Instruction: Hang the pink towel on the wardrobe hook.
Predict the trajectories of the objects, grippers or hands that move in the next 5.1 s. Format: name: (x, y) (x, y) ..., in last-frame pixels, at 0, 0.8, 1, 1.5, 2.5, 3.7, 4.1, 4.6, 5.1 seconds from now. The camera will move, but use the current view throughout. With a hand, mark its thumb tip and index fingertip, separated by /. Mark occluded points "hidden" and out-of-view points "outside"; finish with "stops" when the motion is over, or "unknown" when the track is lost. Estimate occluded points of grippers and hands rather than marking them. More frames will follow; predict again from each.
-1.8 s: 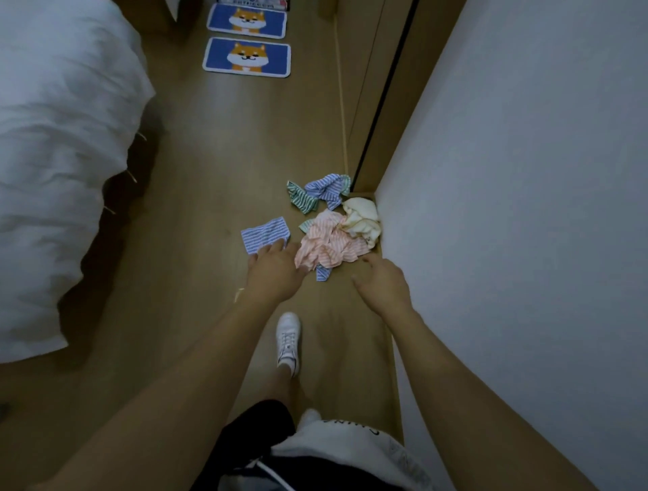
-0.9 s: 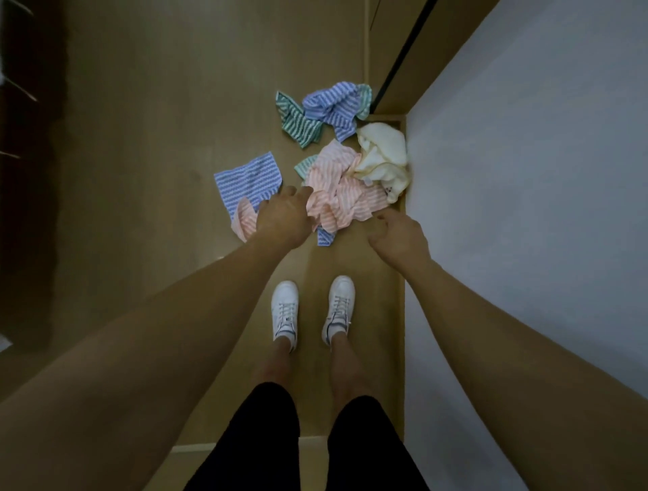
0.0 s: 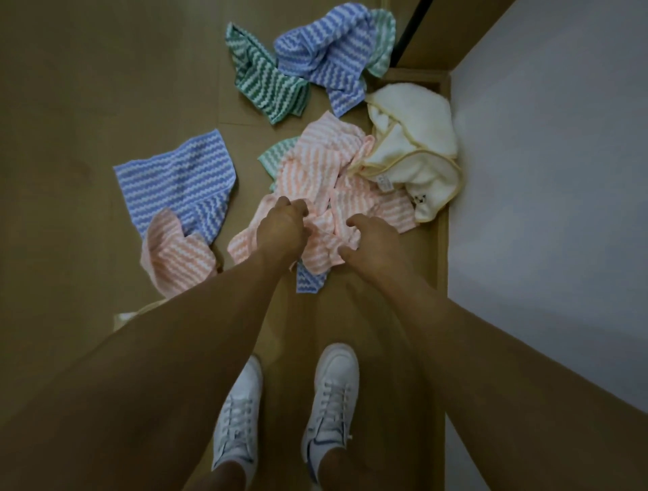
pink striped towel: (330, 228) (383, 211) hidden hidden hidden hidden hidden hidden hidden
left hand: (309, 228)/(304, 214) outside unknown
right hand: (338, 244)/(348, 218) (494, 73)/(465, 58) unknown

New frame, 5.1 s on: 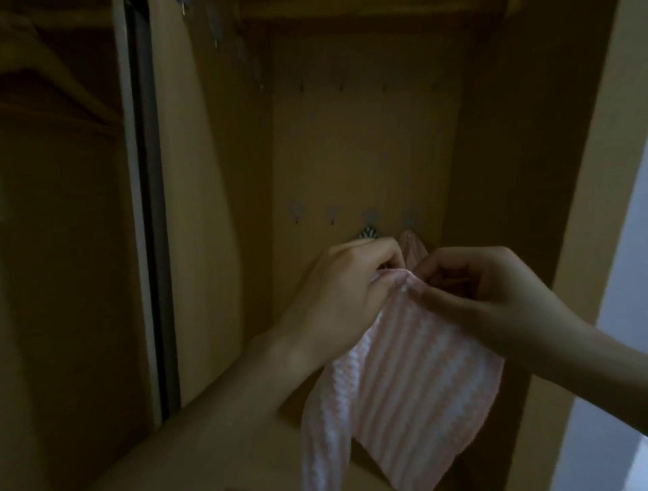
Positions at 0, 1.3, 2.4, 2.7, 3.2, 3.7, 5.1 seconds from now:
pink striped towel: (403, 380) (342, 278) (330, 263) (327, 258) stops
left hand: (407, 267)/(399, 279) (355, 223)/(350, 227) (323, 224)/(320, 232) (324, 213)/(320, 220) (319, 233)/(316, 237) (312, 255)/(309, 255) outside
right hand: (409, 287)/(403, 292) (358, 229)/(357, 230) (341, 222)/(342, 228) (347, 213)/(348, 217) (342, 230)/(341, 238) (342, 258)/(340, 267) outside

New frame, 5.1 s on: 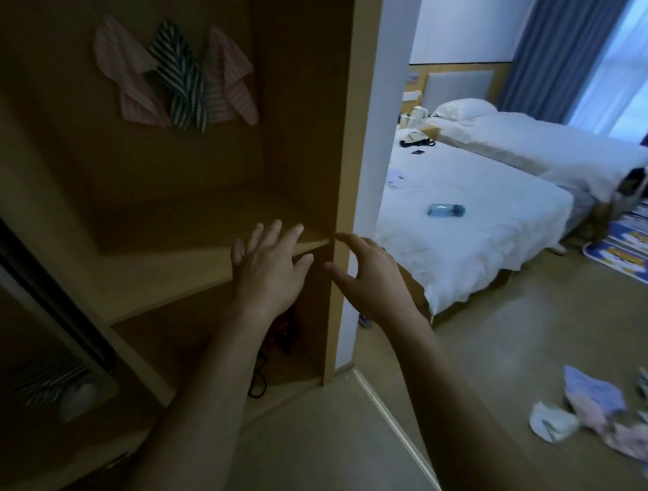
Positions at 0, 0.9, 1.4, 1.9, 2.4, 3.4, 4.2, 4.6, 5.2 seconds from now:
pink striped towel: (628, 437) (628, 437) (628, 437) (628, 437) (628, 437) (628, 437) (628, 437) (628, 437) outside
left hand: (308, 248)/(298, 217) outside/(607, 426) outside outside outside outside outside outside outside
right hand: (323, 261)/(335, 228) outside outside outside outside outside outside outside outside

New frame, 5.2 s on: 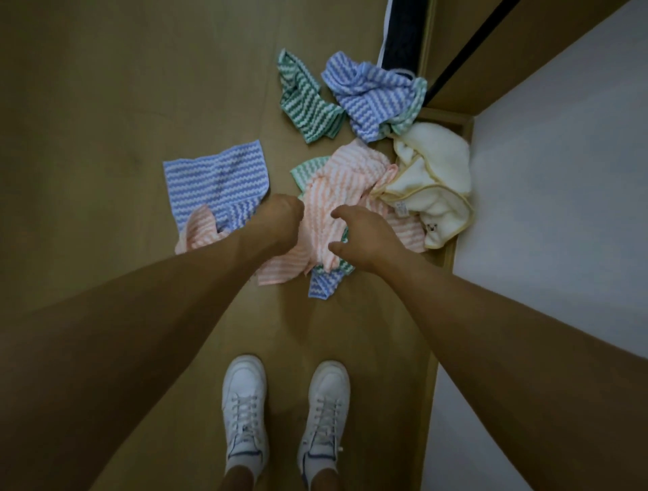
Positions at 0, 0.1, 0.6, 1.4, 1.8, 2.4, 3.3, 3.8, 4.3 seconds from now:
pink striped towel: (296, 248) (294, 243) (306, 77) hidden hidden hidden hidden hidden hidden

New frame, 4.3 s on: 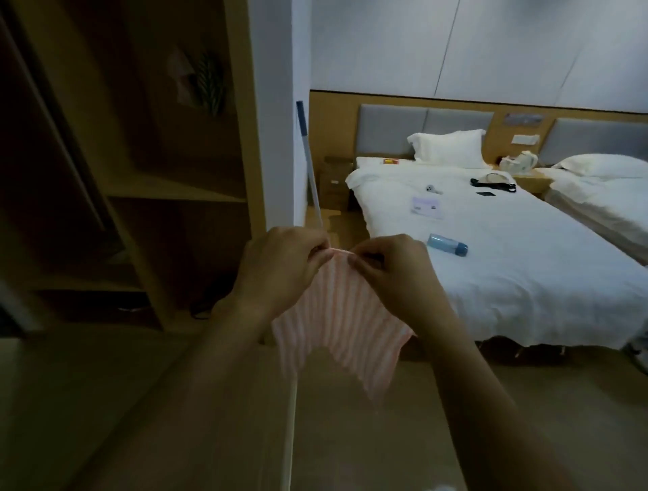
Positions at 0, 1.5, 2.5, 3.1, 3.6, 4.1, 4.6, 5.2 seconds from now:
pink striped towel: (339, 316) (163, 192) (146, 126) (159, 99) (160, 80) (160, 86) (154, 77) (154, 77)
left hand: (333, 247)/(330, 254) (130, 140)/(131, 145) (118, 80)/(118, 86) (130, 58)/(129, 62) (129, 38)/(132, 43) (142, 46)/(142, 53) (131, 65)/(136, 68) (131, 88)/(131, 80)
right hand: (350, 255)/(345, 258) (149, 143)/(150, 146) (135, 84)/(138, 90) (149, 62)/(156, 72) (153, 40)/(157, 43) (153, 43)/(157, 50) (159, 70)/(159, 74) (141, 90)/(147, 85)

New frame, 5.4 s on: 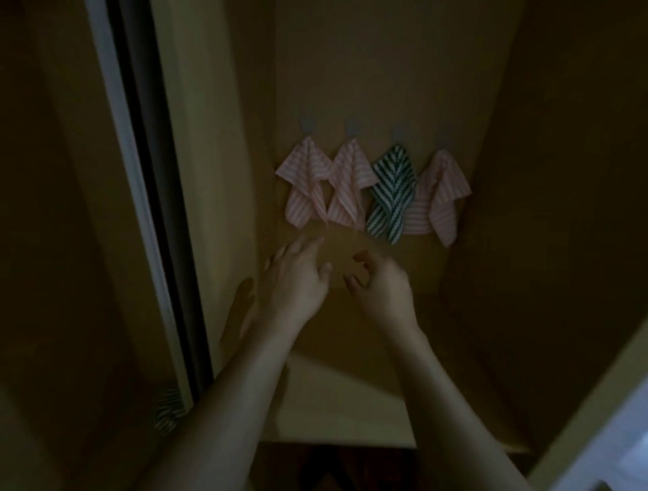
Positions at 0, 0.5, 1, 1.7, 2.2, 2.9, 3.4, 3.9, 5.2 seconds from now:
left hand: (327, 261)/(318, 232) (364, 365)/(349, 317) outside unknown
right hand: (347, 272)/(357, 253) (403, 391)/(429, 351) outside unknown

